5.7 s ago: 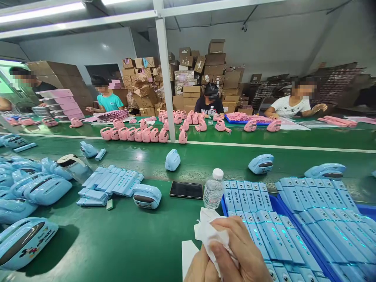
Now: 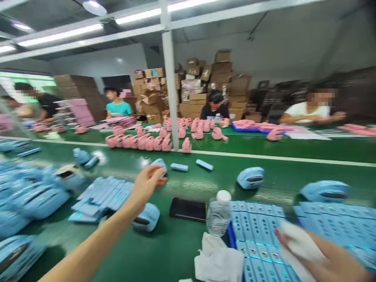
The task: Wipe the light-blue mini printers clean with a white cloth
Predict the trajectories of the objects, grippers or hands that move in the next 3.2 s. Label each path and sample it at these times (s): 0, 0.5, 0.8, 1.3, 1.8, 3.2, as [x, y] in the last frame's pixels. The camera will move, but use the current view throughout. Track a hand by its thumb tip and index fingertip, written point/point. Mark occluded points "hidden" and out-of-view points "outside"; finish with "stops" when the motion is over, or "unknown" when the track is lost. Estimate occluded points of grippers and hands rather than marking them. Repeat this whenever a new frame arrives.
light-blue mini printer: [251, 178] [250, 178] [247, 196] outside outside outside

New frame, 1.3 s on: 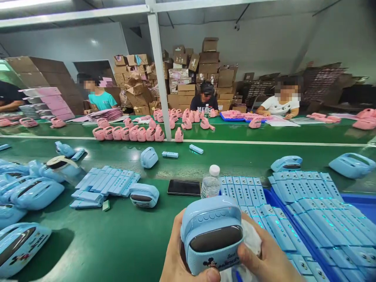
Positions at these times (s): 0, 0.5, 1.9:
light-blue mini printer: [212, 235] [205, 238] [202, 236]
white wiping cloth: [251, 237] [243, 249] [237, 245]
left hand: [220, 265]/[202, 208] [210, 264]/[198, 220] [206, 279]/[189, 217]
right hand: [241, 239]/[224, 205] [228, 259]/[218, 215] [222, 246]/[216, 214]

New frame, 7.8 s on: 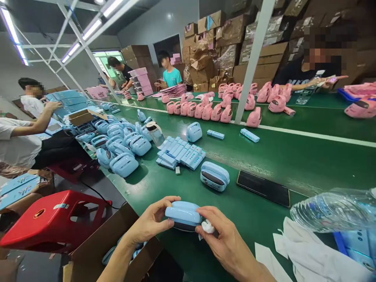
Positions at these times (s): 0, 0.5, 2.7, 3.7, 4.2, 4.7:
light-blue mini printer: [184, 215] [191, 214] [163, 196] stops
light-blue mini printer: [214, 176] [214, 176] [242, 216] [276, 255] [269, 240] [275, 242]
white wiping cloth: [207, 227] [206, 229] [303, 244] [327, 240] [284, 271] [315, 261]
left hand: [174, 223]/[171, 217] [190, 220]/[196, 213] [241, 233]/[233, 197] outside/[262, 228] [285, 272]/[253, 225] [295, 273]/[246, 214]
right hand: [201, 224]/[194, 214] [200, 226]/[194, 220] [303, 242]/[296, 232] [321, 249]/[306, 230] [294, 276]/[282, 253] [322, 250]/[303, 231]

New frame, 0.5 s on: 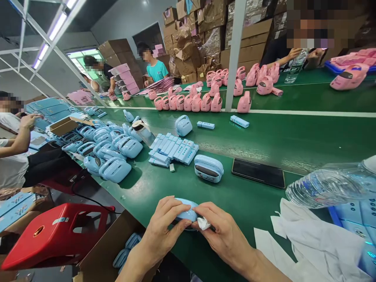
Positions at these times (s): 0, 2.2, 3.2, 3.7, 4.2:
light-blue mini printer: [186, 211] [155, 197] stops
light-blue mini printer: [209, 168] [238, 205] [273, 241] [266, 226] [270, 230]
white wiping cloth: [203, 223] [299, 223] [323, 219] [281, 257] [312, 240]
left hand: [186, 217]/[191, 209] [239, 222]/[227, 187] [287, 278]/[258, 215] [283, 256]/[249, 213] [292, 259]/[240, 204]
right hand: [196, 221]/[190, 217] [299, 223]/[292, 212] [317, 230]/[301, 211] [291, 260]/[278, 240] [318, 230]/[298, 212]

